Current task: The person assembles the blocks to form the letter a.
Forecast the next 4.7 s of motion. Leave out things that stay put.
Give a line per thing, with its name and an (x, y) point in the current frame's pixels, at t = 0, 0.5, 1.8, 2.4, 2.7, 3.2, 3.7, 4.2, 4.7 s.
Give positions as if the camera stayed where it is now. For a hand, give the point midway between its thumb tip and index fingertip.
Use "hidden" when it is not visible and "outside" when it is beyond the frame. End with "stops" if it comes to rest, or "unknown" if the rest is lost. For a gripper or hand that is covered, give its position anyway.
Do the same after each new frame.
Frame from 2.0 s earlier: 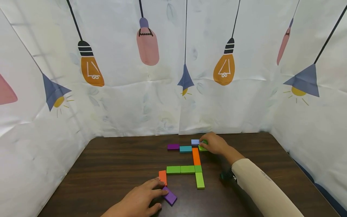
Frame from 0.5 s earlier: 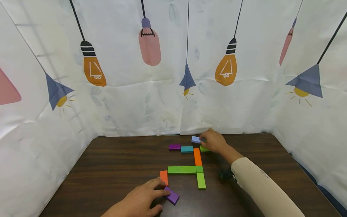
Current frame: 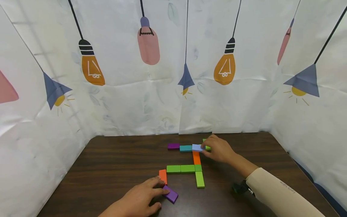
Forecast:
light blue rectangular block: (198, 148) (198, 161) (188, 194) (186, 199) stops
right hand: (197, 152) (199, 166) (188, 198) (185, 203) (184, 204) (185, 203) (185, 202) (185, 204) (185, 205)

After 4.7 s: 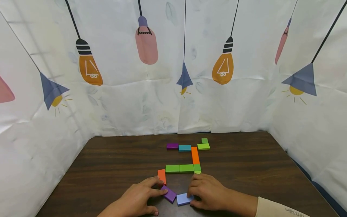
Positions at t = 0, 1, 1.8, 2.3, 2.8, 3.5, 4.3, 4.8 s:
small green square block: (204, 140) (204, 140) (204, 140) (205, 140) (211, 139) (222, 140) (222, 147) (220, 158)
right hand: (184, 204) (190, 173) (199, 150) (201, 144) (207, 141) (217, 143) (220, 151) (217, 162)

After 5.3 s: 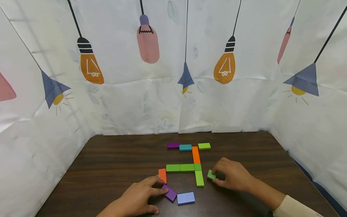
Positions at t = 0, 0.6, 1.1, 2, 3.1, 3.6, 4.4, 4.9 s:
small green square block: (212, 175) (203, 191) (201, 193) stops
left hand: (160, 204) (160, 203) (159, 204) (160, 203) (162, 199) stops
right hand: (209, 180) (200, 197) (197, 200) (189, 201) (193, 197) (190, 200) stops

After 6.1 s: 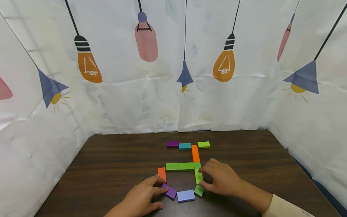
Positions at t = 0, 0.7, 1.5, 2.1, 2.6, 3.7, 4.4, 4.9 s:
lime green rectangular block: (204, 145) (204, 145) (204, 144) (209, 147) (213, 156) (214, 179) (213, 193) (211, 197)
right hand: (194, 181) (201, 151) (199, 147) (204, 150) (209, 159) (209, 184) (208, 199) (206, 204)

